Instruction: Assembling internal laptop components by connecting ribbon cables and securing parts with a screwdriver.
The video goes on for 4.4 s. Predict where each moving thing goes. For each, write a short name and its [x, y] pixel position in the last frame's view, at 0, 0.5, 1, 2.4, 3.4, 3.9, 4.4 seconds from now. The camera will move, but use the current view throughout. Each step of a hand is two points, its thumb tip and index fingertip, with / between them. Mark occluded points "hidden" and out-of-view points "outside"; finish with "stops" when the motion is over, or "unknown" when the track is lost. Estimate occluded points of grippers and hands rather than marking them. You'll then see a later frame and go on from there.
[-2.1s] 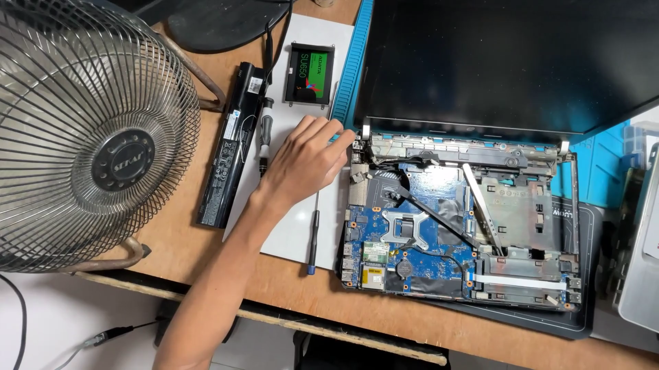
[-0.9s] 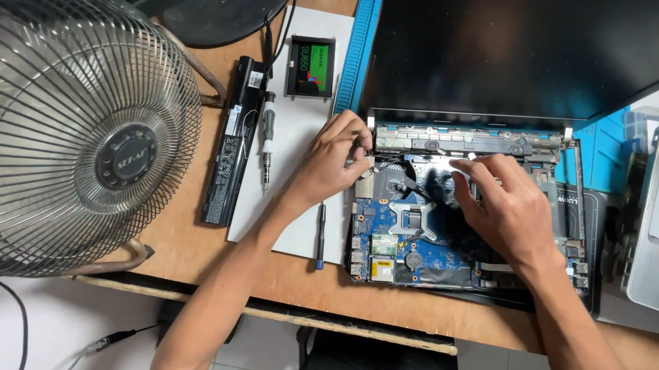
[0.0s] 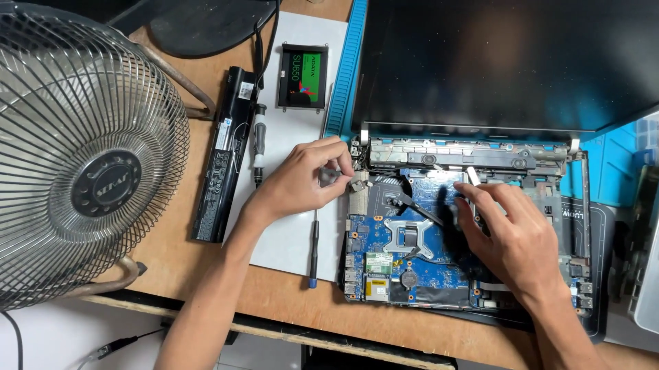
black spudger pry tool: [432, 218] [432, 218] [432, 218] [420, 199] [428, 200] [446, 209] [447, 178]
thin gray cable with white connector: [332, 175] [338, 179] [348, 188] hidden hidden hidden hidden
left hand: [347, 178]/[343, 180] [359, 187]/[365, 184] [357, 203]/[376, 182] [337, 179]/[365, 156] [318, 136]/[334, 142] [321, 141]/[344, 144] [326, 146]/[341, 148]
right hand: [460, 203]/[460, 185] [460, 202]/[460, 186] [458, 202]/[458, 187] [433, 223]/[435, 203] [434, 221]/[436, 201] [442, 214]/[441, 193] [432, 182]/[450, 166]

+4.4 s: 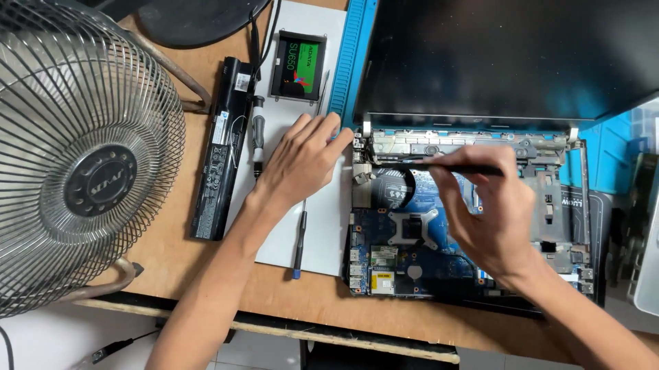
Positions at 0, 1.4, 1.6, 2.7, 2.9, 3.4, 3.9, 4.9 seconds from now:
black spudger pry tool: [458, 168] [399, 126] [402, 138] [398, 144] [406, 147] [403, 149] [398, 153] [461, 119]
thick black display cable: [399, 164] [399, 164] [399, 164] [399, 164] [399, 164] [399, 164] [378, 162] [392, 161]
left hand: [326, 139]/[342, 141] [334, 155]/[347, 145] [335, 152]/[345, 147] [337, 152]/[344, 150] [336, 152]/[344, 149] [336, 151]/[344, 148] [337, 152]/[342, 150] [342, 145]/[345, 142]
right hand: [437, 173]/[455, 157] [392, 128]/[388, 119] [400, 140]/[401, 134] [395, 146]/[398, 136] [402, 146]/[403, 138] [403, 150]/[404, 142] [395, 151]/[392, 145] [458, 116]/[466, 110]

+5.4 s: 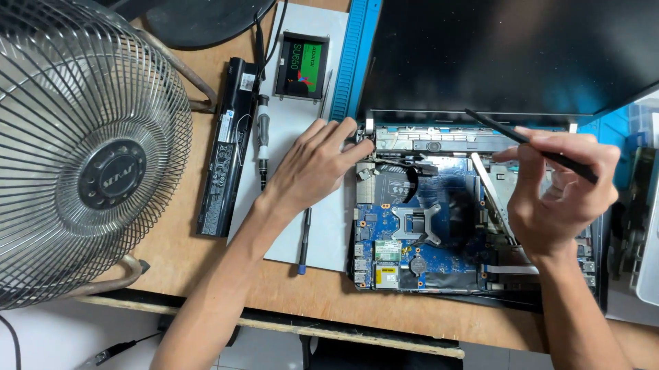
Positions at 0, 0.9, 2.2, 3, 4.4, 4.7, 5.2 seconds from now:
black spudger pry tool: [530, 144] [492, 158] [486, 157] [485, 158] [483, 158] [477, 158] [475, 152]
thin gray cable with white connector: hidden hidden [359, 168] [359, 170] [352, 165] [344, 166] [324, 158]
left hand: [337, 146]/[364, 146] [331, 142]/[356, 149] [350, 134]/[356, 133] [348, 136]/[359, 133] [332, 138]/[353, 143] [331, 134]/[332, 150] [316, 126]/[328, 133]
right hand: [530, 141]/[543, 143] [488, 162]/[496, 161] [484, 162]/[491, 160] [482, 162]/[489, 160] [480, 165]/[488, 164] [477, 175]/[485, 171] [481, 175]/[484, 168]

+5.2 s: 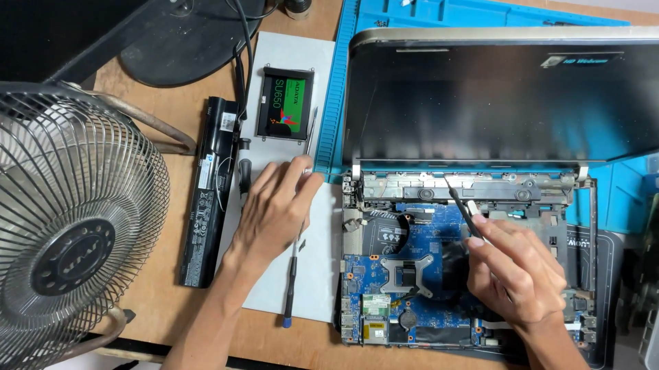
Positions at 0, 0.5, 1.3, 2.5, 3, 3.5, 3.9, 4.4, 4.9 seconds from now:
thin gray cable with white connector: [308, 211] [334, 216] [336, 217] [339, 225] [348, 225] [362, 231] [368, 230] [369, 225] [374, 232]
left hand: [299, 177]/[312, 184] [324, 190]/[342, 188] [334, 190]/[338, 189] [323, 182]/[335, 180] [333, 191]/[344, 191] [326, 196]/[350, 192] [339, 200]/[343, 199] [337, 205]/[337, 211] [337, 196]/[346, 205]

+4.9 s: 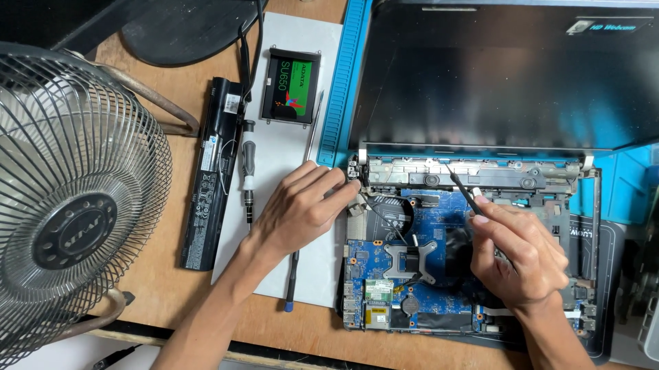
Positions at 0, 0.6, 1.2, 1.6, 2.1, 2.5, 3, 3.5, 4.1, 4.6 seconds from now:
black spudger pry tool: [475, 205] [474, 204] [474, 206] [473, 205] [474, 206] [474, 205] [473, 205] [471, 205] [444, 209] [445, 212]
thin gray cable with white connector: [379, 216] [381, 203] [371, 218] [367, 218] [370, 217] [367, 217] [364, 220] [376, 217] [379, 205] [382, 203]
left hand: [343, 179]/[352, 188] [347, 181]/[348, 192] [342, 188]/[347, 190] [344, 187]/[349, 187] [346, 186]/[349, 185] [343, 185]/[345, 188] [345, 184]/[347, 187] [348, 187]/[352, 186] [348, 195]/[354, 187] [333, 183]/[359, 167]
right hand: [475, 216]/[482, 219] [474, 218]/[482, 219] [474, 217]/[482, 220] [474, 218]/[481, 220] [475, 217]/[482, 219] [474, 216]/[482, 220] [474, 216]/[481, 219] [472, 215]/[477, 218] [444, 220]/[442, 217] [445, 224]/[441, 219]

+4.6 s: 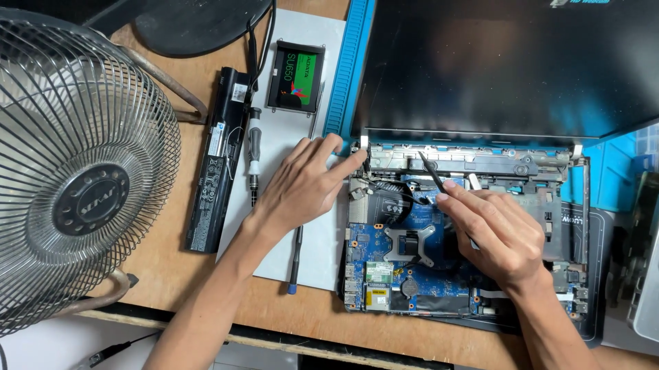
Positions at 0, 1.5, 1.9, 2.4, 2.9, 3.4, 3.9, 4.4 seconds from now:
thin gray cable with white connector: [383, 187] [381, 194] [363, 193] [341, 159] [313, 135] [308, 129] [308, 130] [327, 146]
left hand: [336, 168]/[362, 152] [339, 180]/[360, 176] [345, 173]/[352, 175] [329, 148]/[336, 146] [324, 136]/[320, 143] [326, 141]/[327, 146] [324, 137]/[324, 143] [342, 152]/[342, 154]

